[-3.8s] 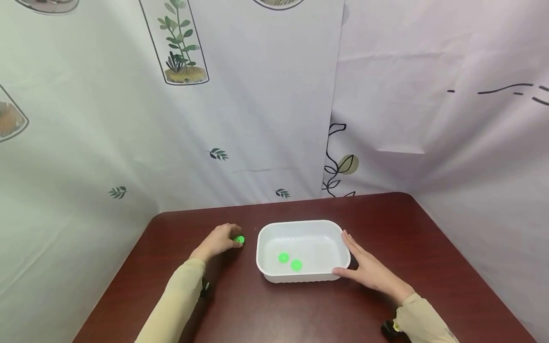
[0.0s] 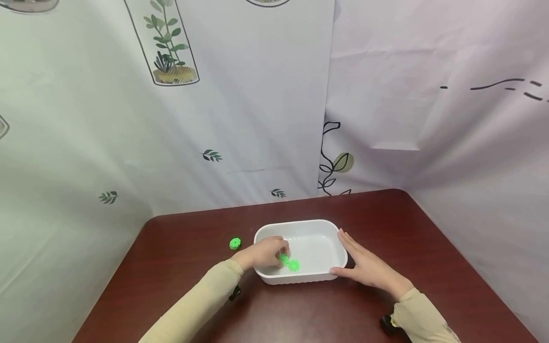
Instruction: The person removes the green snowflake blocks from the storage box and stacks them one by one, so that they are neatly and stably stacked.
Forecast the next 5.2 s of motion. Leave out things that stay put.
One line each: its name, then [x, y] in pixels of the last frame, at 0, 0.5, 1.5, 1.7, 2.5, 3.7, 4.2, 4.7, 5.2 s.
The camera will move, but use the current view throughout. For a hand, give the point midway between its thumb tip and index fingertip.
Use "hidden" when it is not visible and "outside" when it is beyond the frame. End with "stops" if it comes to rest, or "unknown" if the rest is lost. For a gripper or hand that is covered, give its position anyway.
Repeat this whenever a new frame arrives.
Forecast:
green snowflake block: [284, 259] [290, 257] [258, 228] [248, 225] [233, 234] [234, 241] stops
left hand: [281, 265] [286, 262] [252, 226] [243, 224] [224, 234] [231, 246] stops

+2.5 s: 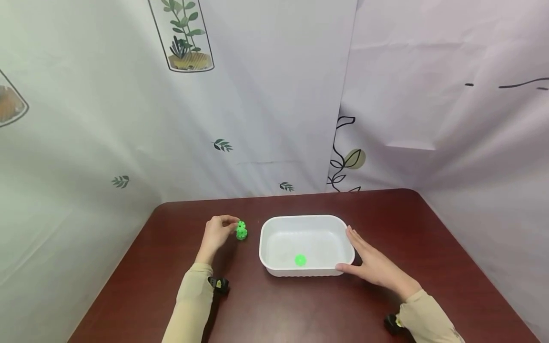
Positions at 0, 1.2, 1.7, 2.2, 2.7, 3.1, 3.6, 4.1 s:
left hand: [233, 225] [238, 237] stops

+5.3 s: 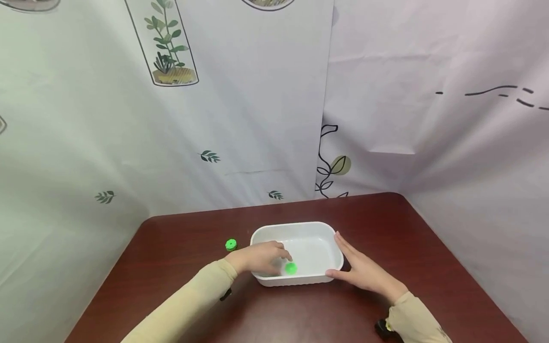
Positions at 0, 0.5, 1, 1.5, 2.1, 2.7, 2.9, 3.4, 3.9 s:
green snowflake block: [291, 268] [291, 268] [291, 270] [292, 270] [284, 254] [243, 229] [232, 231] [231, 240] [230, 241]
left hand: [282, 270] [285, 274] [285, 274] [286, 269] [278, 253] [236, 229] [226, 230] [223, 237] [223, 235]

